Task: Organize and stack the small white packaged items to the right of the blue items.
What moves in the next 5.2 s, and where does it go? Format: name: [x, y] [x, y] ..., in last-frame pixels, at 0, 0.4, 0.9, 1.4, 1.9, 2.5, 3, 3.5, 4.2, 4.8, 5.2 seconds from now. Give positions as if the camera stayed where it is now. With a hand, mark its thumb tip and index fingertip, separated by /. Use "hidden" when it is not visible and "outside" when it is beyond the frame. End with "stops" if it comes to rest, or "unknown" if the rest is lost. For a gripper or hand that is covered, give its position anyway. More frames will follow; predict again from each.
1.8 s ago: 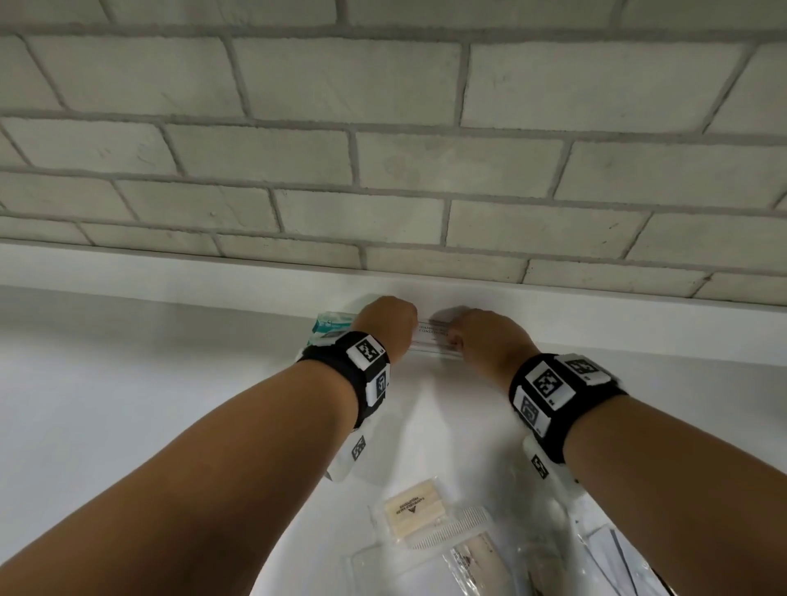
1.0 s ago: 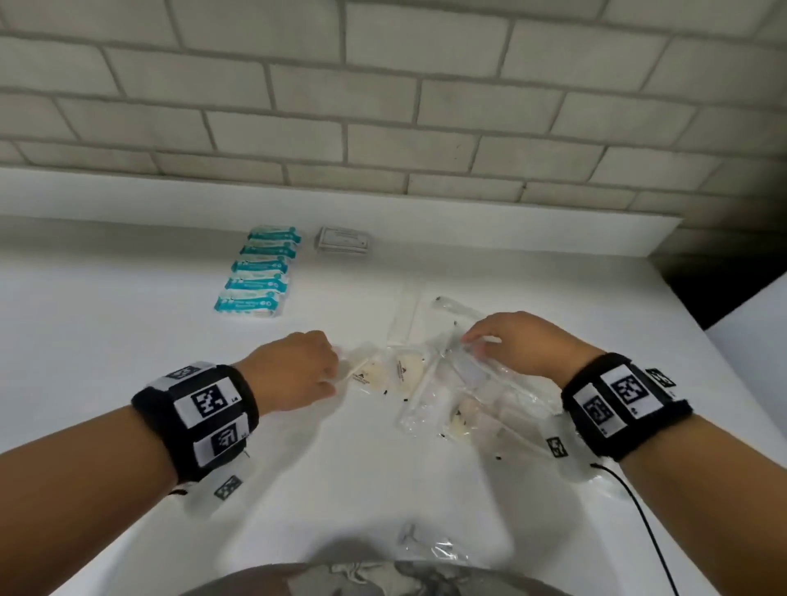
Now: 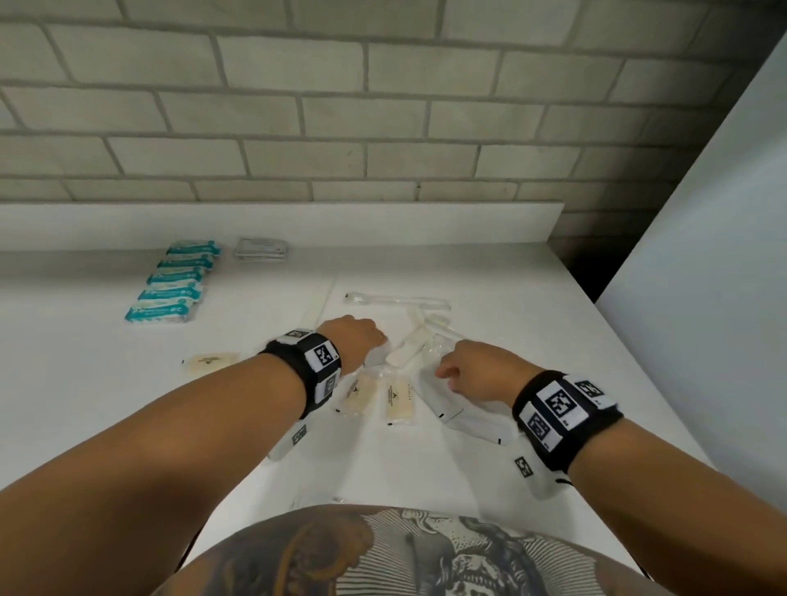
stack of small white sachets: [461, 410] hidden hidden hidden [328, 369] [301, 356] [253, 308] [240, 315] [242, 303] [251, 304] [258, 303]
left hand: [362, 352]/[379, 338] [372, 380]/[360, 352] [369, 378]/[353, 353] [397, 401]/[388, 381] [307, 389]/[296, 375] [259, 385]/[240, 388] [224, 287]/[275, 293] [256, 326]/[258, 307] [235, 300]/[249, 298] [236, 317]/[253, 305] [252, 316]/[273, 308]
right hand: [450, 380]/[438, 377] [433, 405]/[433, 362] [484, 439]/[473, 407] [474, 436]/[483, 414] [365, 359]/[357, 342] [333, 369]/[340, 338] [243, 318]/[254, 300] [305, 281]/[310, 283] [269, 305]/[269, 284] [271, 293]/[277, 287] [265, 293]/[269, 288]

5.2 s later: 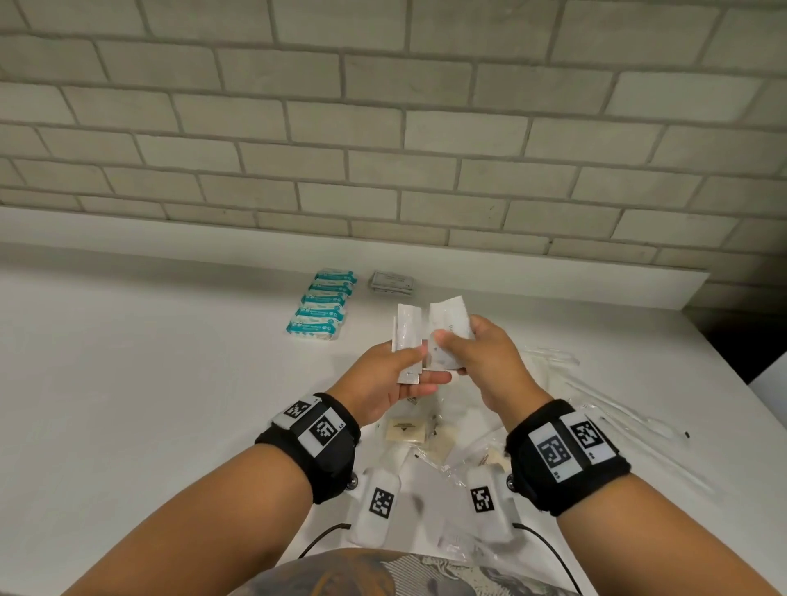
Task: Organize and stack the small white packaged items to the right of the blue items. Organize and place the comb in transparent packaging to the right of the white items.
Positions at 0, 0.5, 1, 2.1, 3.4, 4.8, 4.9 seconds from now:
stack of small white sachets: [430, 335] [437, 332] [465, 318] [404, 358] [392, 330] [396, 305] [394, 305]
left hand: [426, 347]/[440, 342] [421, 333]/[432, 364] [407, 357]/[415, 357] [423, 343]/[441, 335] [385, 301]/[374, 276] [376, 311]/[373, 286] [380, 313]/[375, 291]
right hand: [438, 328]/[440, 324] [438, 324]/[427, 317] [450, 317]/[462, 294] [392, 399]/[383, 286] [393, 322]/[397, 326] [406, 320]/[412, 287] [413, 320]/[417, 296]

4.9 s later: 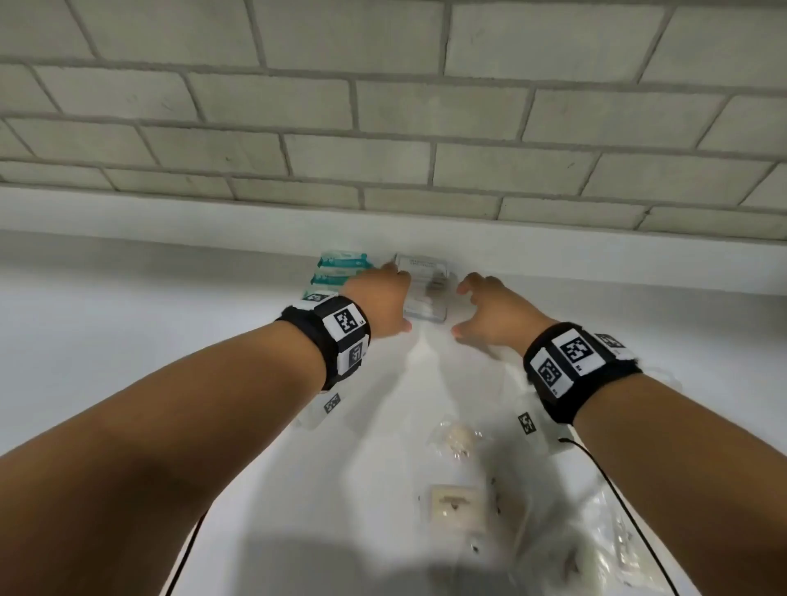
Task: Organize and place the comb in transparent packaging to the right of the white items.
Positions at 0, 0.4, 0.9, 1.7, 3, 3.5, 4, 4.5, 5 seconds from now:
bunch of beige packets in clear wrap: [460, 507] [460, 507] [460, 507] [484, 519] [627, 527] [558, 507] [400, 499] [328, 471] [334, 444]
left hand: [410, 322]/[400, 290] [460, 462]/[465, 427] [407, 420]/[383, 400] [476, 544]/[454, 478] [620, 569]/[583, 522] [600, 510]/[604, 475] [420, 496]/[440, 457] [345, 454]/[352, 436] [353, 456]/[346, 388]
right hand: [455, 332]/[458, 294] [505, 483]/[504, 473] [525, 526]/[527, 492] outside/[626, 573] outside/[690, 529] [588, 467]/[553, 444] [442, 491]/[452, 491] [387, 451]/[370, 460] [360, 435]/[366, 409]

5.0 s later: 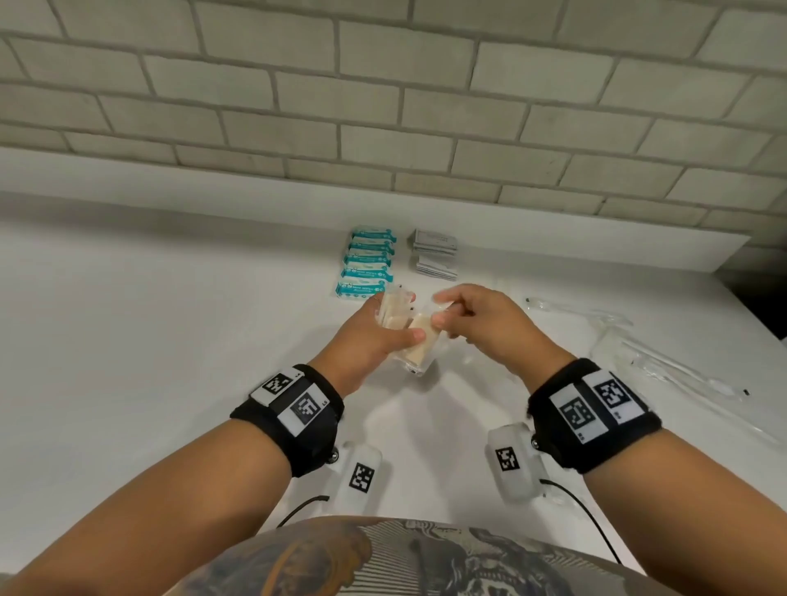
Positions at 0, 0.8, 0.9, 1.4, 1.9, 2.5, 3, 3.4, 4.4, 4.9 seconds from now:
bunch of beige packets in clear wrap: [408, 328] [383, 326] [390, 327] [392, 332] [373, 327] [385, 333] [379, 338] [402, 342] [411, 342] [438, 404]
left hand: [426, 331]/[412, 295] [396, 331]/[401, 303] [400, 329]/[407, 306] [404, 329]/[399, 306] [394, 324]/[394, 315] [400, 340]/[406, 315] [392, 318]/[398, 320] [410, 342]/[409, 330] [401, 328]/[394, 333] [397, 326]/[406, 326]
right hand: [432, 315]/[432, 301] [416, 319]/[417, 328] [414, 324]/[419, 326] [420, 332]/[417, 309] [445, 329]/[450, 328] [413, 328]/[416, 333] [420, 335]/[413, 331] [411, 325]/[409, 309] [428, 316]/[429, 311] [442, 376]/[445, 372]

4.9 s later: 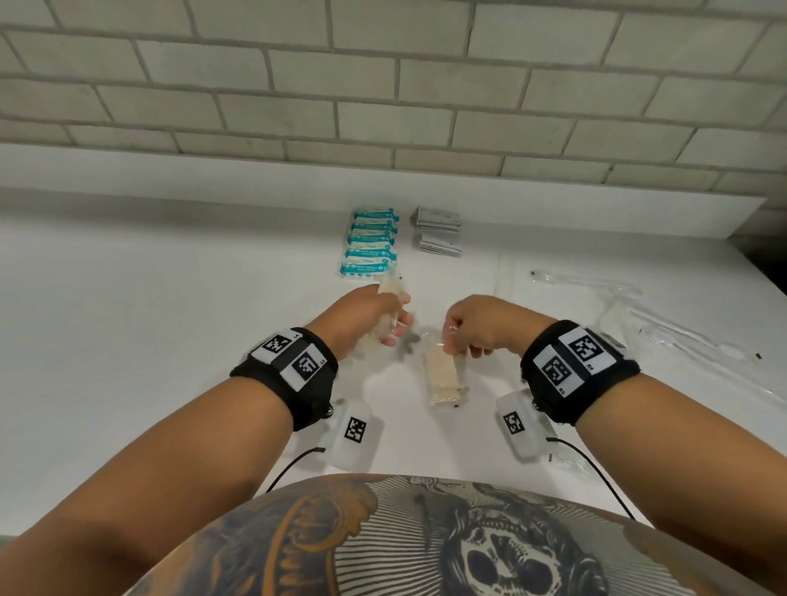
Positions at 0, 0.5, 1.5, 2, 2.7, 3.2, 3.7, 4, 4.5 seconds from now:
bunch of beige packets in clear wrap: [443, 374] [410, 303] [448, 362] [448, 377] [448, 377] [453, 378] [448, 366] [428, 335] [434, 340]
left hand: [400, 300]/[409, 301] [413, 290]/[417, 300] [357, 245]/[390, 266] [396, 252]/[419, 249] [425, 311]/[422, 298] [424, 355]/[423, 369] [431, 362]/[428, 366] [427, 357]/[412, 326] [432, 360]/[425, 301]
right hand: [447, 348]/[450, 345] [428, 291]/[439, 298] [450, 324]/[461, 329] [406, 312]/[417, 313] [432, 294]/[431, 294] [450, 351]/[451, 345] [441, 391]/[454, 378] [440, 361]/[440, 329] [444, 365]/[447, 334]

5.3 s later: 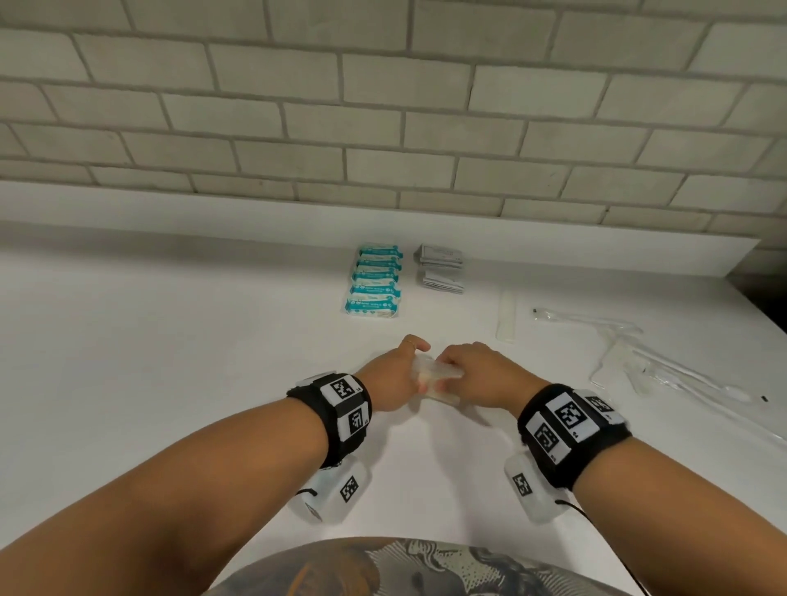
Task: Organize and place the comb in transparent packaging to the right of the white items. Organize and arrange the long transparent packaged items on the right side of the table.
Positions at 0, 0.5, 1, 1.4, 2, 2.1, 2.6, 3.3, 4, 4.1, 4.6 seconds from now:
bunch of beige packets in clear wrap: [437, 379] [447, 322] [448, 307] [441, 316] [457, 288] [453, 293] [442, 308] stops
white comb in clear wrapper: [507, 315] [507, 315] [507, 315] [507, 315] [507, 315] [507, 315] [507, 315] [512, 324] [539, 370] stops
long clear toothbrush packet: [551, 398] [551, 398] [551, 398] [551, 398] [551, 398] [551, 398] [551, 398] [551, 398] [614, 445] [619, 447] [645, 481]
bunch of long clear toothbrush packets: [698, 382] [698, 382] [698, 382] [698, 382] [698, 382] [698, 382] [698, 382] [698, 382] [698, 382] [698, 382] [673, 366]
left hand: [423, 383]/[425, 347] [443, 318]/[438, 318] [440, 309]/[443, 312] [442, 339]/[432, 297] [452, 298]/[458, 294] [452, 304]/[454, 302] [437, 305]/[433, 316] [482, 344]/[470, 357] [586, 449]/[569, 421] [590, 455]/[577, 426] [627, 507]/[618, 481]
right hand: [439, 384]/[439, 373] [461, 316]/[455, 321] [444, 300]/[454, 310] [452, 325]/[446, 314] [452, 287]/[449, 300] [455, 292]/[451, 305] [442, 304]/[457, 324] [522, 357]/[512, 345] [683, 440]/[657, 424] [699, 409]/[682, 399] [697, 383]/[681, 374]

